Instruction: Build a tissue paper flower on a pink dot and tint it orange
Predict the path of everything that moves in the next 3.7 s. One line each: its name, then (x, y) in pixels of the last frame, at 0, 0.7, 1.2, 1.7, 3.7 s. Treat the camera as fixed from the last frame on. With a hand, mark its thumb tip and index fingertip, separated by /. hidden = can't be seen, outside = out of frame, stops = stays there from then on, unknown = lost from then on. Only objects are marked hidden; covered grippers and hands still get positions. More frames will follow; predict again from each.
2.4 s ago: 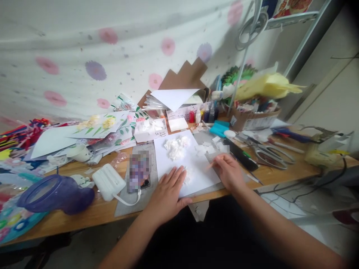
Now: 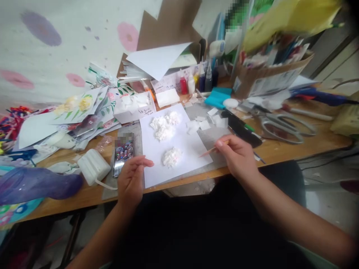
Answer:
flat wooden stick: (208, 152) (205, 145) (194, 132) (182, 135) (201, 126)
left hand: (143, 165)/(144, 157) (152, 177)/(157, 177) (153, 183)/(156, 187) (149, 186)/(156, 184) (148, 193)/(154, 188)
right hand: (217, 142)/(217, 148) (213, 146)/(209, 145) (199, 149)/(197, 139) (192, 142)/(185, 140) (209, 157)/(197, 147)

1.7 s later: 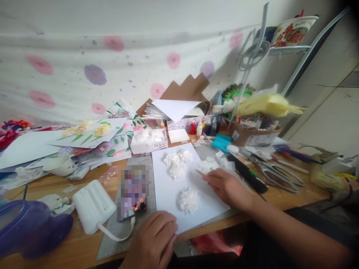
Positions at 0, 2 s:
flat wooden stick: (201, 173) (216, 166)
left hand: (172, 233)/(181, 230) (168, 244)/(173, 237)
right hand: (211, 182)/(203, 178) (225, 199)/(213, 187)

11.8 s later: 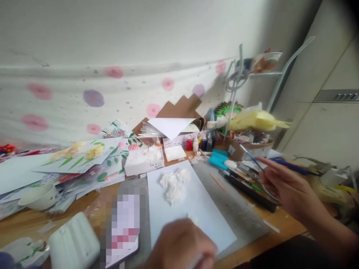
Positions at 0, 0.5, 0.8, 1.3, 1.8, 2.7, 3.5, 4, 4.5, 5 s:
thin blue paintbrush: (257, 163) (296, 185) (299, 185) (299, 186) (297, 185) (300, 185) (301, 186) (302, 185) (301, 185) (302, 180)
left hand: (201, 237)/(211, 242) (196, 139)/(195, 136) (205, 135)/(203, 132) (200, 134)/(198, 131) (198, 131)/(195, 128) (199, 133)/(198, 131) (205, 135)/(203, 132) (208, 131)/(207, 129) (203, 136)/(200, 133) (187, 125)/(184, 122)
right hand: (266, 174)/(257, 164) (285, 185)/(279, 176) (285, 185)/(279, 176) (284, 187)/(276, 177) (286, 186)/(276, 177) (287, 185)/(279, 179) (287, 186)/(278, 180) (288, 185)/(278, 179) (287, 185)/(278, 181) (296, 182)/(283, 174)

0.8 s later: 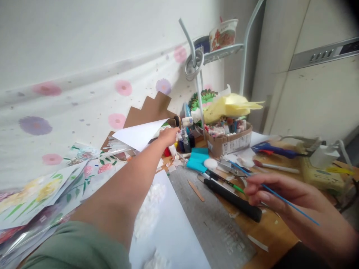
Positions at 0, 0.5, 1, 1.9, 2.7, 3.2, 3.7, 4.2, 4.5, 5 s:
thin blue paintbrush: (275, 194) (275, 193) (273, 193) (277, 193) (278, 195) (279, 194) (276, 196) (277, 187) (282, 190) (269, 198)
left hand: (179, 136)/(178, 132) (175, 136)/(173, 133) (171, 133)/(169, 130) (174, 135)/(172, 132) (180, 136)/(179, 133) (181, 130)/(180, 128) (178, 138)/(175, 135) (154, 130)/(152, 127) (123, 147)/(120, 145) (132, 156)/(129, 154)
right hand: (257, 196)/(251, 182) (258, 197)/(249, 183) (259, 197)/(249, 184) (260, 195)/(251, 186) (261, 197)/(251, 188) (261, 196)/(250, 187) (258, 198)/(248, 192) (270, 191)/(253, 181) (277, 187)/(261, 188) (272, 190)/(258, 196)

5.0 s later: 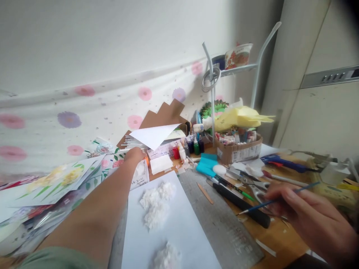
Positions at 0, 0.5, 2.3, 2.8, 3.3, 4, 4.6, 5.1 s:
thin blue paintbrush: (279, 199) (268, 202) (220, 202) hidden hidden (164, 225) (159, 227) (165, 226)
small orange paint bottle: (144, 152) hidden (108, 256) (135, 254) (140, 253) (151, 248) stops
translucent nozzle cap: hidden hidden (131, 230) (151, 241) (160, 243) (168, 231) (163, 236) (159, 238)
right hand: (282, 191)/(269, 198) (278, 188)/(271, 193) (228, 235)/(220, 218) unknown

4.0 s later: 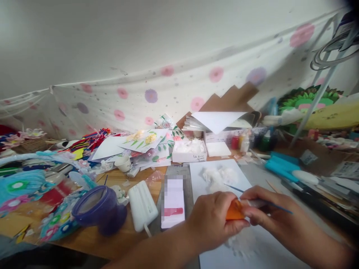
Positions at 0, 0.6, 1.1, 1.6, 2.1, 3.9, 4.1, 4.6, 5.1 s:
thin blue paintbrush: (258, 199) (253, 198) (262, 200) (320, 172) (324, 178) hidden (336, 214) (331, 236) (329, 222)
small orange paint bottle: (234, 211) (231, 210) (231, 208) (228, 197) (220, 189) (223, 198) (226, 201) (227, 203) (225, 200)
translucent nozzle cap: (252, 205) (245, 207) (247, 207) (290, 175) (301, 172) (283, 179) stops
left hand: (251, 229)/(237, 204) (247, 225)/(236, 201) (248, 226)/(238, 205) (238, 207)/(234, 194) (230, 192)/(222, 183) (232, 204)/(228, 198) (232, 206)/(229, 200) (235, 208)/(232, 202) (237, 210)/(230, 202)
right hand: (241, 210)/(242, 209) (248, 213)/(243, 209) (254, 214)/(246, 208) (295, 187)/(293, 176) (312, 188)/(309, 182) unknown

